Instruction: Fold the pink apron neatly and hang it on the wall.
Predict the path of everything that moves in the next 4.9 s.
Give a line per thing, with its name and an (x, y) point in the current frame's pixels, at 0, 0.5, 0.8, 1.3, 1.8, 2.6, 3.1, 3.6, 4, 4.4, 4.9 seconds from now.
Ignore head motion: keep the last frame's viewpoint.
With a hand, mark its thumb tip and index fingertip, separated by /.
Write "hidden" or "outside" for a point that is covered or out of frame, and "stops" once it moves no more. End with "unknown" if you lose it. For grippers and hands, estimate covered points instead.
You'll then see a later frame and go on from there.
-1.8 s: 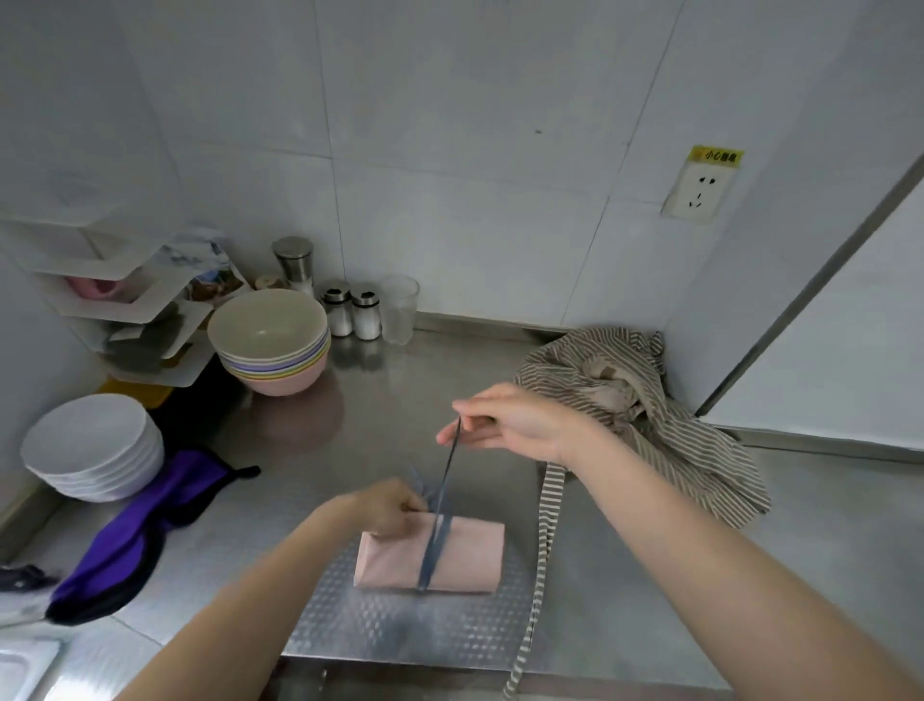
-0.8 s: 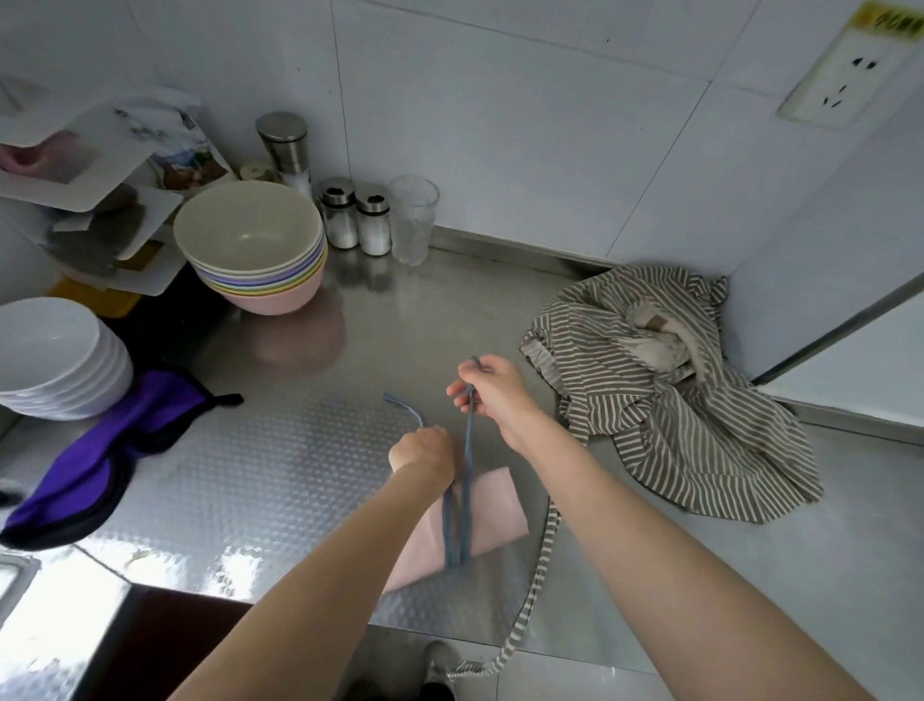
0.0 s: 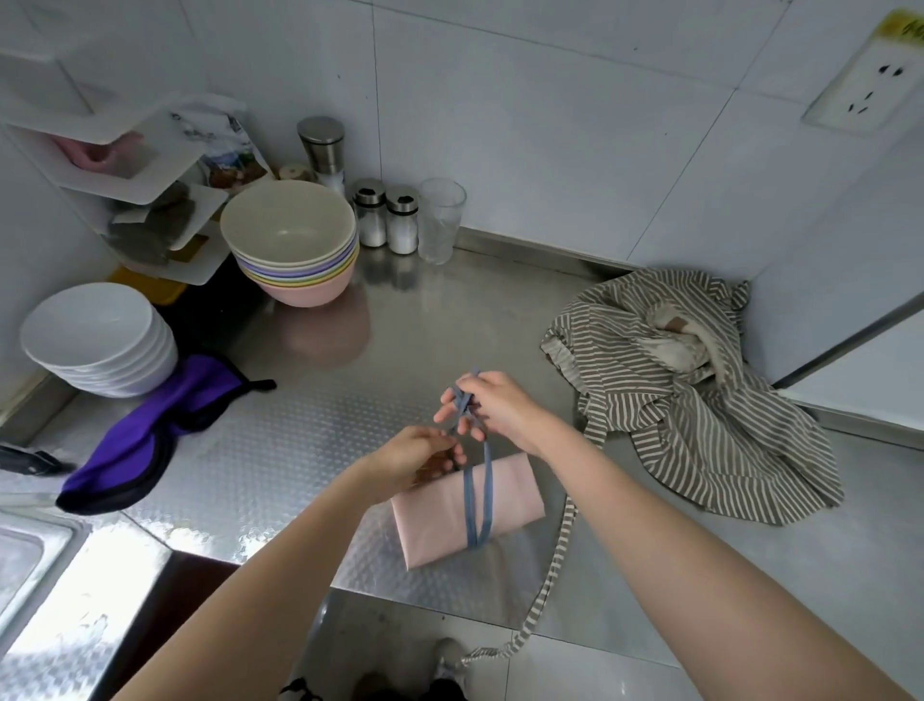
pink apron with blue straps: (469, 509) (468, 511) (469, 513) (469, 512) (469, 522) (458, 506) (454, 510) (453, 512) (445, 509) stops
left hand: (454, 442)/(462, 453) (464, 426)/(455, 445) (459, 416)/(451, 434) (430, 421)/(432, 431) (416, 408)/(421, 407) (432, 424)/(428, 443) (427, 423)/(431, 438) (393, 420)/(398, 431) (386, 417)/(399, 429) (410, 408)/(406, 419) (413, 432)/(423, 441)
right hand: (458, 386)/(447, 404) (470, 416)/(459, 404) (473, 436)/(485, 452) (469, 424)/(462, 427) (480, 464)/(474, 491) (450, 391)/(436, 408) (429, 414)/(433, 398) (440, 468)/(450, 477) (411, 418)/(414, 432) (413, 420)/(411, 439) (415, 410)/(411, 424)

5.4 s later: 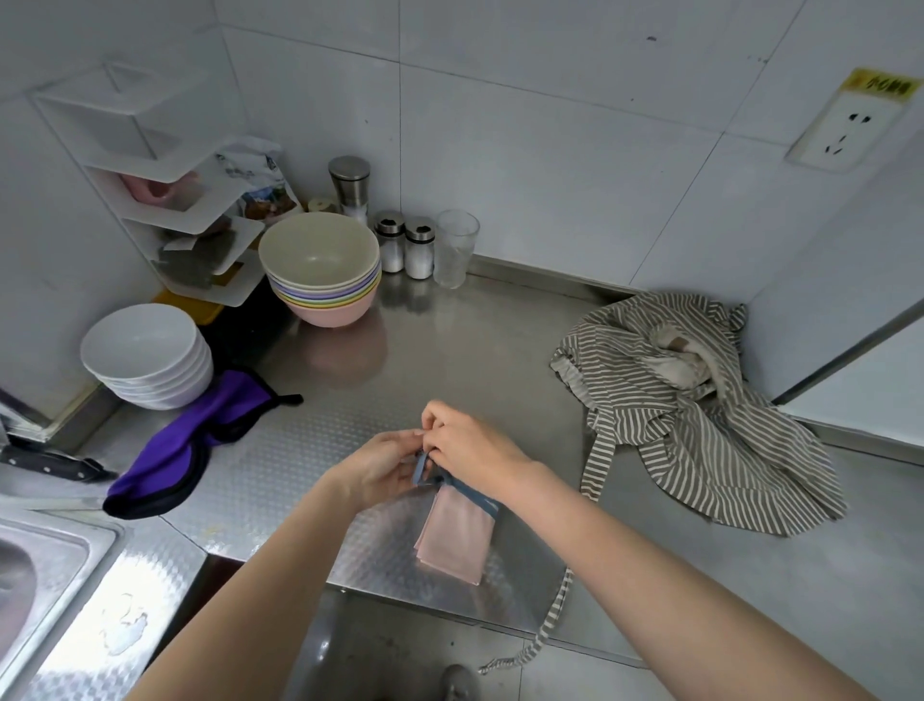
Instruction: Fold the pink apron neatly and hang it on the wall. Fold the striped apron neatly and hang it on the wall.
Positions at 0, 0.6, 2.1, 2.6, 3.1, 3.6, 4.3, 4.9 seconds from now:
left hand: (431, 436)/(443, 447) (411, 436)/(415, 436) outside unknown
right hand: (433, 446)/(428, 444) (441, 453)/(444, 439) outside unknown

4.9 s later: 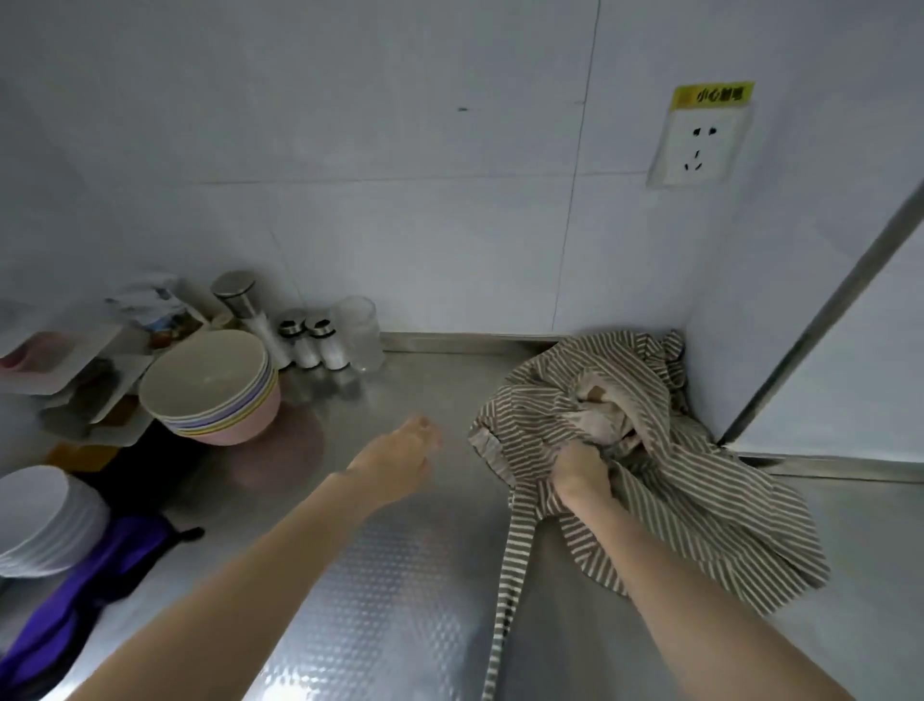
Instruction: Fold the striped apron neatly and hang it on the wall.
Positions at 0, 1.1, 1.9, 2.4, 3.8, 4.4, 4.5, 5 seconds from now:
brown and white striped apron: (635, 451) outside hidden outside (242, 498) (12, 585) (66, 608) (498, 428)
left hand: (421, 452)/(438, 439) (148, 303)/(139, 296) unknown
right hand: (563, 460)/(563, 462) (575, 301)/(546, 308) (102, 112)/(138, 142) unknown

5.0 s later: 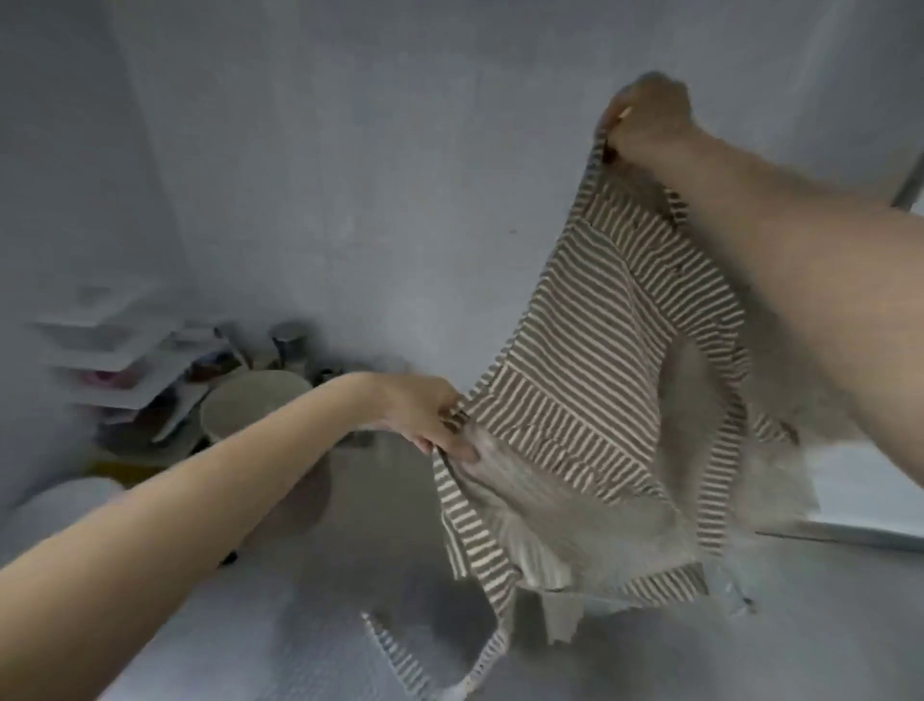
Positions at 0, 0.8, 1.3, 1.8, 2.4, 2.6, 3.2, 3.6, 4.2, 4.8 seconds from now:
brown and white striped apron: (614, 434) (525, 551) (523, 570) (528, 566) (508, 571) (514, 567) (513, 595) (505, 555) stops
left hand: (472, 456)/(463, 447) (425, 691)/(452, 625) (396, 621)/(397, 605) (421, 626)/(413, 631) (369, 571)/(373, 594) (395, 600)/(395, 604) (388, 616)/(398, 615) (383, 572)/(377, 571) (357, 638)/(360, 639) (455, 654)/(464, 585)
right hand: (619, 129)/(610, 127) (542, 662)/(525, 644) (515, 551)/(503, 517) (494, 629)/(491, 632) (395, 494)/(377, 486) (428, 571)/(421, 534) outside/(534, 692) (509, 547)/(494, 535) (512, 574)/(505, 561) (543, 588)/(537, 571)

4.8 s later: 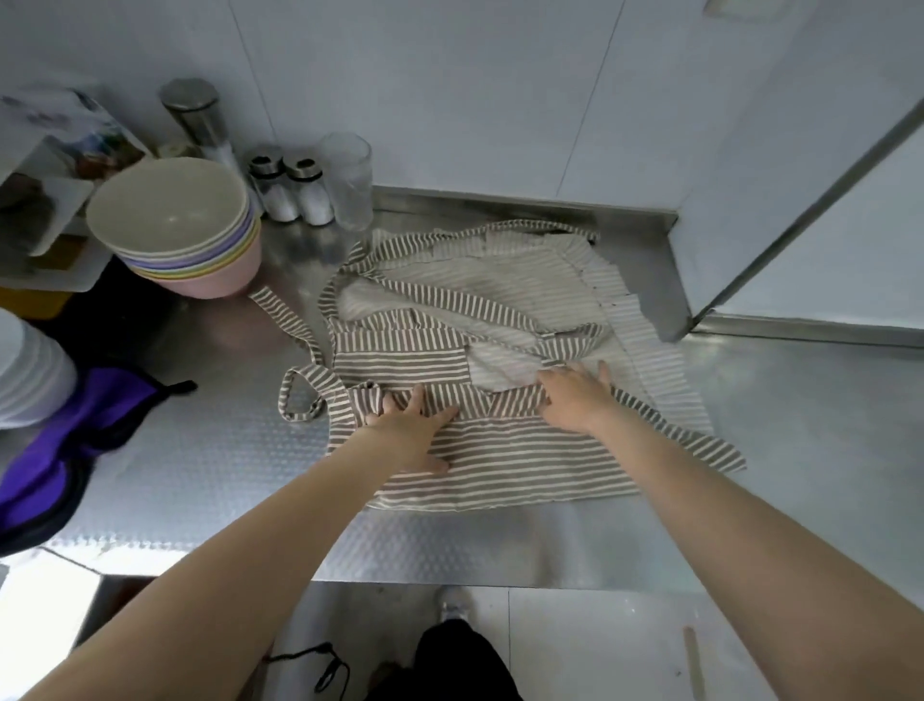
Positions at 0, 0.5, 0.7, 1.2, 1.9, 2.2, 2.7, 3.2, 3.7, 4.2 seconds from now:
brown and white striped apron: (502, 376) (505, 371) (504, 372) (506, 374) (506, 372) (507, 369) (514, 391) (524, 393) (518, 391) (515, 388)
left hand: (446, 464)/(456, 400) (453, 465)/(461, 398) (450, 468)/(461, 395) (450, 468)/(453, 379) (455, 470)/(458, 370) (535, 449)/(548, 363) (530, 507)/(591, 436) (359, 416)/(361, 381) (243, 364)/(245, 332) (350, 405)/(346, 404)
right hand: (544, 401)/(537, 385) (582, 370)/(579, 378) (573, 368)/(558, 342) (498, 462)/(518, 368) (471, 432)/(470, 374) (563, 385)/(558, 345) (589, 501)/(602, 420) (423, 477)/(405, 416) (420, 481)/(414, 406) (371, 392)/(385, 412)

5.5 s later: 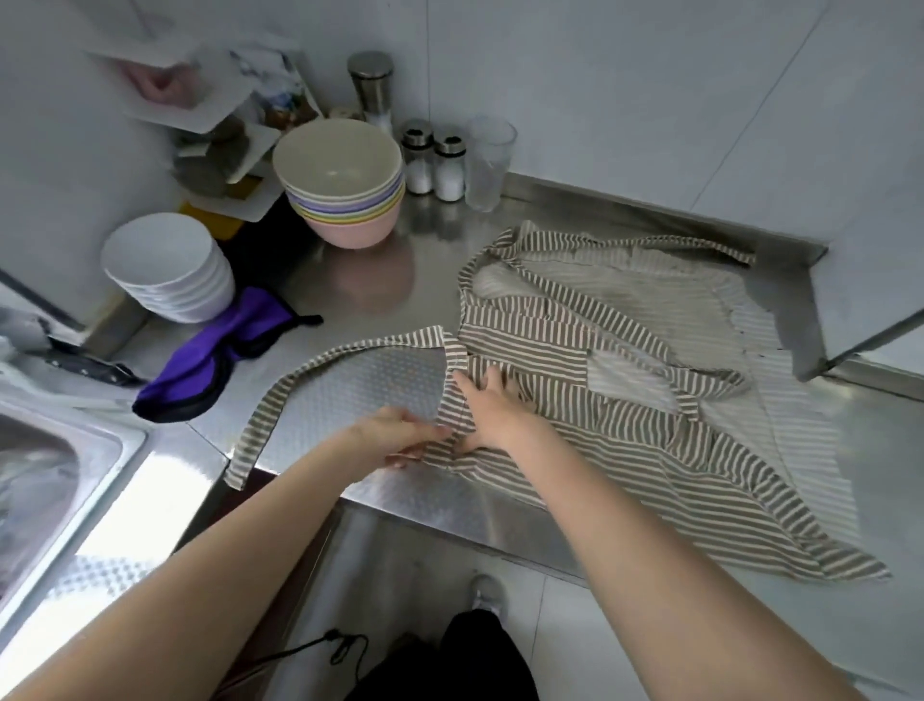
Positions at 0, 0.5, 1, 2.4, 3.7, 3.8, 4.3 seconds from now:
brown and white striped apron: (628, 397) (623, 398) (621, 398) (622, 397) (602, 413) (601, 411) (595, 402)
left hand: (450, 434)/(437, 435) (441, 451)/(433, 442) (430, 442)/(419, 456) (435, 431)/(444, 441) (532, 296)/(551, 263) (534, 280)/(545, 241) (523, 262)/(523, 259)
right hand: (455, 446)/(456, 370) (450, 450)/(462, 357) (446, 450)/(465, 353) (467, 448)/(468, 378) (603, 306)/(607, 294) (607, 290)/(609, 280) (600, 284)/(604, 272)

